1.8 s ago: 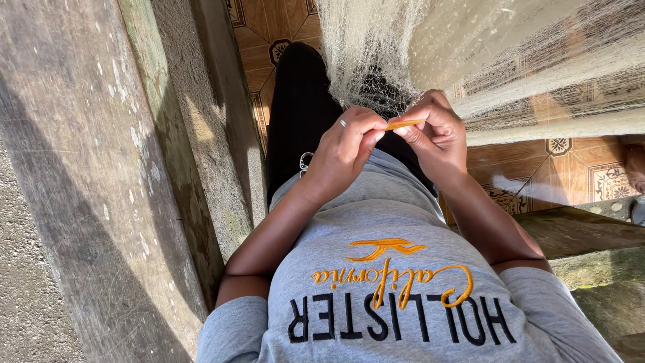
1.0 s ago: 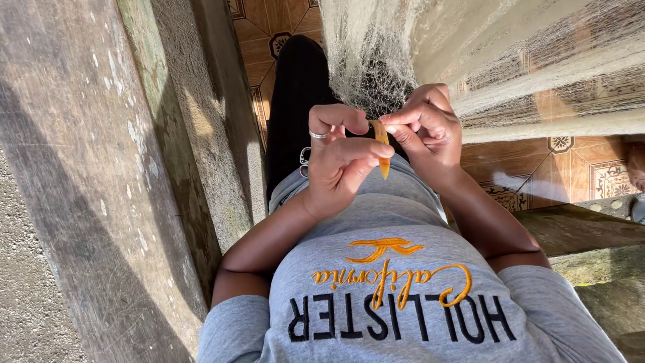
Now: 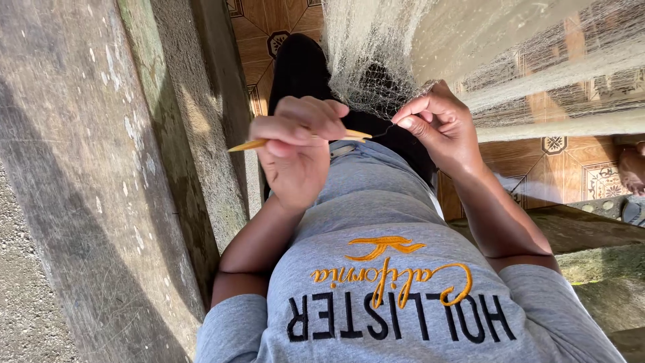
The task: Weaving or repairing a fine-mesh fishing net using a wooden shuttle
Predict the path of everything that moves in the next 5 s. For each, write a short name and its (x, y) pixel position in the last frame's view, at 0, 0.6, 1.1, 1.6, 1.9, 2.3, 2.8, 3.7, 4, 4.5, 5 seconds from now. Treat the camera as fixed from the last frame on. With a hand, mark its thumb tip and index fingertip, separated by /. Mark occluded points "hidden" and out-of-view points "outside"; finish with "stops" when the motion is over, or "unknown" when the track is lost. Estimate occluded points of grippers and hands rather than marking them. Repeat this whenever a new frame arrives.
orange netting shuttle: (300, 136) (278, 144) (367, 148) (345, 134) (351, 132) (357, 127) (376, 122) (378, 111) (384, 121) (370, 142) (356, 113)
white fine-mesh fishing net: (443, 56) (449, 54) (453, 51) (454, 50) (453, 51) (451, 52) (448, 53) (461, 50) (455, 52) (455, 55) (455, 58)
left hand: (267, 146)/(303, 139) (260, 168)/(280, 146) (383, 154)/(382, 147) (375, 130)/(390, 139) (384, 134)/(396, 138) (381, 122)/(391, 115) (394, 119)/(390, 121) (400, 110)/(401, 106) (407, 118)/(408, 106) (401, 134)/(401, 118) (383, 110)/(386, 95)
right hand: (399, 120)/(396, 117) (407, 117)/(405, 115) (413, 105)/(414, 95) (417, 102)/(413, 102) (423, 113)/(417, 113) (420, 112)/(416, 110) (416, 110)/(411, 110) (413, 112)/(411, 96) (429, 117)/(422, 117) (434, 122)/(427, 124) (441, 118)/(433, 119)

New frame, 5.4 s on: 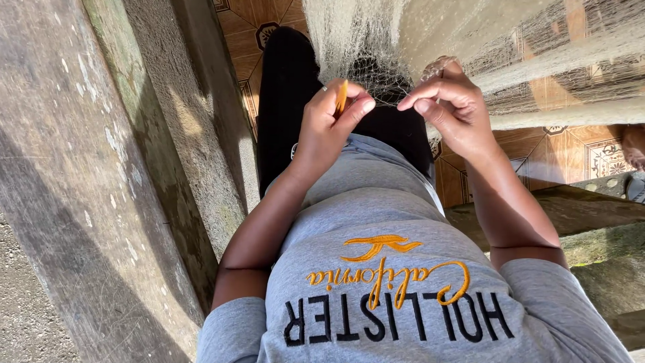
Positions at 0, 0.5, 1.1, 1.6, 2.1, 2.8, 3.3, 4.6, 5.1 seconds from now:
orange netting shuttle: (342, 100) (327, 104) (335, 104) (338, 104) (301, 113) (357, 119) (366, 129) (390, 104) (375, 98)
left hand: (370, 101)/(365, 103) (356, 106)/(353, 111) (363, 108)/(360, 113) (368, 107)/(363, 112) (301, 84)/(325, 93) (346, 126)/(361, 104) (360, 137)/(365, 120) (387, 111)/(399, 95) (369, 89)/(378, 83)
right hand: (415, 99)/(402, 106) (421, 88)/(410, 94) (409, 108)/(404, 80) (404, 100)/(398, 100) (423, 92)/(419, 92) (411, 100)/(406, 99) (402, 102)/(398, 96) (392, 106)/(392, 99) (388, 103)/(384, 100)

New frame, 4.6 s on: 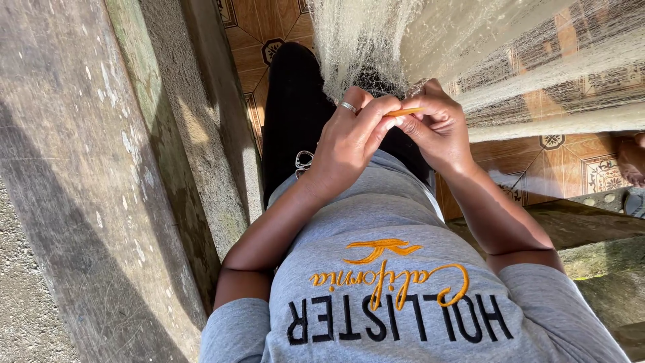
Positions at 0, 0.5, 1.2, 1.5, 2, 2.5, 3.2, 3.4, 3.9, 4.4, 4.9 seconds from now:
orange netting shuttle: (393, 113) (380, 104) (346, 73) (370, 68) (329, 95) (347, 97) (318, 105) (313, 110) (308, 97) (307, 126) (335, 118)
left hand: (390, 119)/(401, 105) (376, 96)/(383, 91) (309, 67)/(308, 58) (327, 56)/(330, 45) (319, 80)/(330, 67) (357, 101)/(363, 96) (281, 98)/(279, 95) (280, 93)/(280, 91) (268, 92)/(268, 92) (296, 134)/(289, 129) (368, 125)/(360, 103)
right hand: (394, 116)/(394, 109) (391, 113)/(386, 110) (399, 108)/(395, 103) (402, 102)/(393, 98) (390, 105)/(383, 107) (388, 104)/(382, 107) (395, 98)/(389, 109) (397, 100)/(388, 109) (404, 103)/(396, 115) stops

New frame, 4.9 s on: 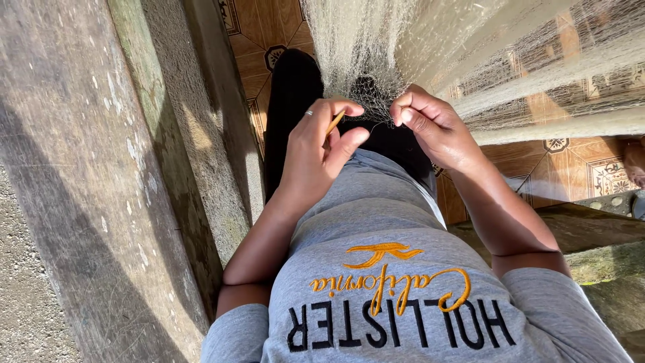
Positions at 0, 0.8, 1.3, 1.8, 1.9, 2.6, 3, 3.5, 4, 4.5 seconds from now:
orange netting shuttle: (333, 124) (349, 129) (369, 161) (359, 116) (357, 113) (359, 101) (357, 104) (351, 106) (352, 112) (371, 102)
left hand: (365, 130)/(357, 109) (375, 123)/(379, 120) (382, 165)/(379, 168) (371, 113)/(374, 113) (371, 109)/(373, 107) (376, 96)/(372, 102) (384, 106)/(379, 92) (371, 100)/(365, 97) (376, 108)/(370, 109) (388, 96)/(383, 91)
right hand: (402, 110)/(394, 122) (393, 112)/(387, 114) (392, 105)/(385, 106) (384, 107)/(378, 105) (384, 105)/(377, 103) (387, 101)/(382, 102) (393, 96)/(388, 98) (393, 95)/(387, 95) (416, 71)/(416, 71) (401, 95)/(397, 93)

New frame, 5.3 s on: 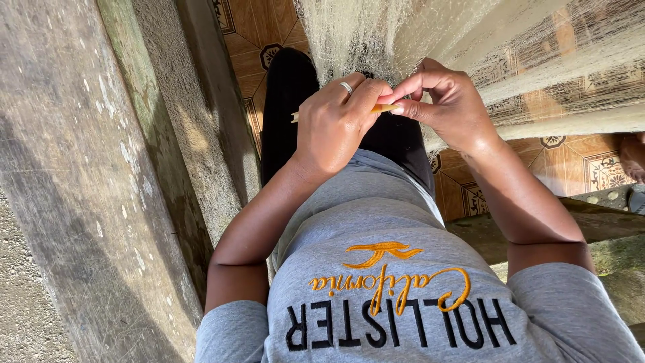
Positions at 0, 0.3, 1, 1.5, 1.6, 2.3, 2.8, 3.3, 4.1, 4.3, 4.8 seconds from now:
orange netting shuttle: (375, 108) (361, 103) (357, 95) (353, 92) (349, 96) (368, 125) (310, 114) (312, 134) (333, 129) (332, 130) (337, 139)
white fine-mesh fishing net: (441, 48) (441, 47) (440, 48) (440, 48) (441, 47) (445, 38) (433, 46) (429, 54) (422, 60) stops
left hand: (391, 95)/(382, 94) (384, 107)/(377, 90) (378, 97)/(379, 99) (381, 100)/(383, 87) (378, 101)/(376, 77) (362, 123)/(370, 118) (276, 101)/(266, 100) (308, 111)/(312, 96) (325, 137)/(337, 131) (323, 129)/(337, 133) (333, 145)/(338, 138)
right hand: (392, 104)/(389, 95) (395, 98)/(394, 97) (389, 97)/(393, 87) (388, 96)/(393, 92) (390, 96)/(394, 93) (388, 103)/(396, 97) (384, 110)/(391, 104) (389, 109)/(395, 102) (398, 102)/(408, 98) (401, 101)/(410, 97) (404, 104)/(414, 101)

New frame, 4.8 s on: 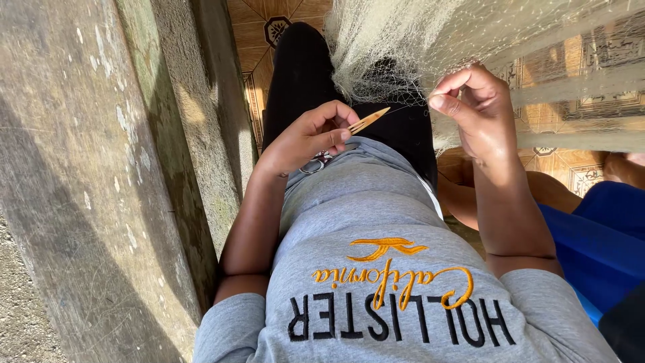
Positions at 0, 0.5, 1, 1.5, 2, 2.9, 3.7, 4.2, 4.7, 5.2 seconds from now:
orange netting shuttle: (355, 127) (357, 125) (360, 120) (358, 123) (372, 125) (373, 123) (337, 124) (314, 96) (391, 119) (389, 136)
white fine-mesh fishing net: (453, 52) (453, 52) (453, 53) (454, 53) (458, 50) (460, 50) (459, 51) (460, 56) (467, 58) (471, 57)
left hand: (350, 132)/(356, 126) (353, 130)/(360, 125) (358, 127)/(363, 119) (358, 129)/(348, 124) (372, 132)/(364, 131) (368, 128)/(363, 131) (345, 130)/(342, 122) (320, 106)/(316, 94) (404, 135)/(401, 106) (384, 139)/(387, 133)
right hand: (430, 97)/(442, 95) (430, 98)/(442, 94) (429, 96)/(440, 93) (426, 96)/(440, 95) (433, 89)/(446, 88) (429, 91)/(443, 88) (428, 94)/(439, 96) (412, 122)/(416, 115) (418, 130)/(422, 119) (427, 123)/(432, 118)

